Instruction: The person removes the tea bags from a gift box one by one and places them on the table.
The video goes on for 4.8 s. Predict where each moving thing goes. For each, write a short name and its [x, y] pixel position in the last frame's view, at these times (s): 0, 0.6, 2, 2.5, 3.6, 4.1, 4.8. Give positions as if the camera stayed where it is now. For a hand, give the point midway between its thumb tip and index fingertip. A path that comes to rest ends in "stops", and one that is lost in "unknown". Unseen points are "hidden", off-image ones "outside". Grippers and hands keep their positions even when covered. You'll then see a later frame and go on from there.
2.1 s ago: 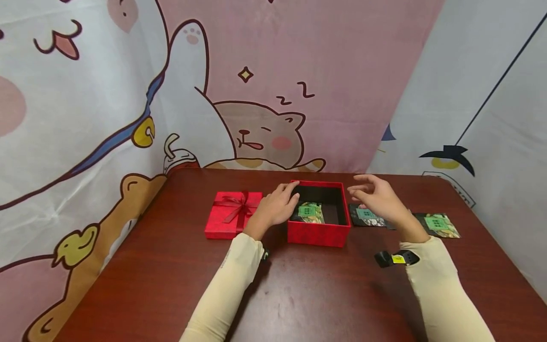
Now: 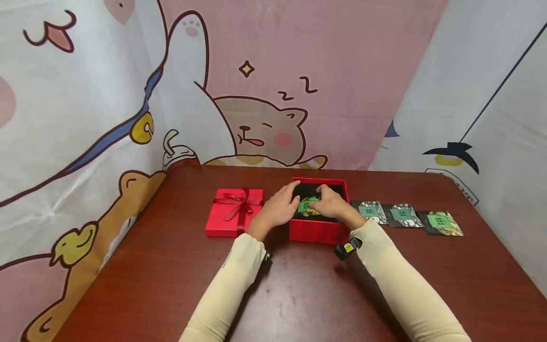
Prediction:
green tea bag packet: [309, 206] [307, 202] [364, 194] [381, 204] [381, 238] [382, 242] [385, 246]
right hand: [319, 197] [319, 196] [382, 190] [398, 199] [392, 232] [396, 232] [398, 218]

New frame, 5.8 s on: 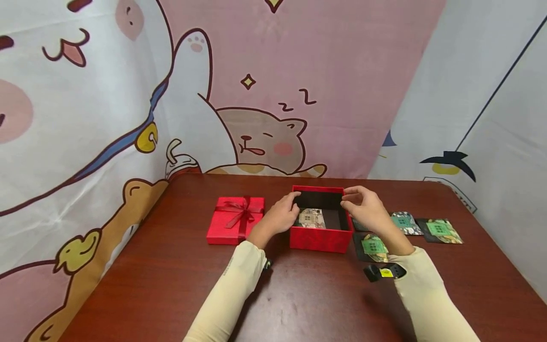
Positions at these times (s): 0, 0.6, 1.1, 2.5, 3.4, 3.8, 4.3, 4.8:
pinkish beige tea bag packet: [310, 219] [310, 219] [310, 219] [310, 217] [307, 211] [317, 203] [341, 203] [369, 211]
right hand: [350, 197] [325, 199] [317, 203] [318, 202] [315, 207] [329, 200] [357, 198] [389, 205]

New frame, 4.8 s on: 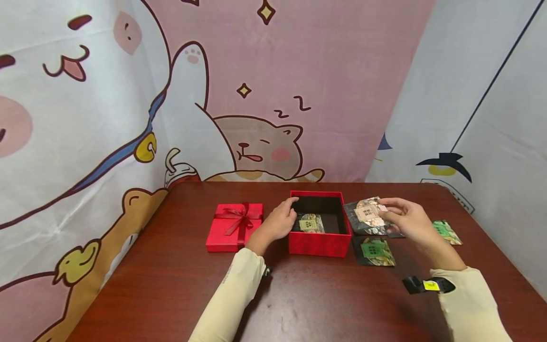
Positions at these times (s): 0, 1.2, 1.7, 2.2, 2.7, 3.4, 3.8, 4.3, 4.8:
pinkish beige tea bag packet: [366, 214] [408, 242] [412, 249] [414, 254] stops
right hand: [386, 207] [430, 236] [435, 242] [434, 245] [441, 244] [434, 234] [416, 225] [389, 214] [363, 205]

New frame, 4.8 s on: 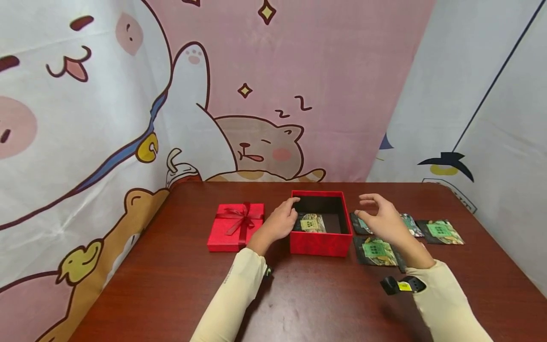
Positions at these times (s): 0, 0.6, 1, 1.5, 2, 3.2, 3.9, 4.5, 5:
yellow tea bag packet: [311, 223] [311, 223] [311, 223] [311, 223] [309, 223] [309, 211] [330, 208] [363, 211] [400, 220]
right hand: [364, 205] [335, 203] [320, 206] [317, 208] [317, 211] [322, 206] [346, 201] [384, 203] [421, 212]

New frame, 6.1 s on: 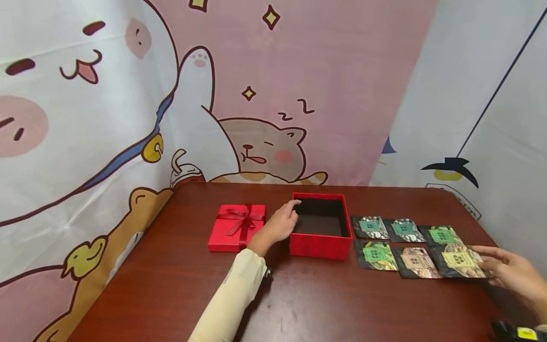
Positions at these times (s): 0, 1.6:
yellow tea bag packet: [456, 260] [459, 271]

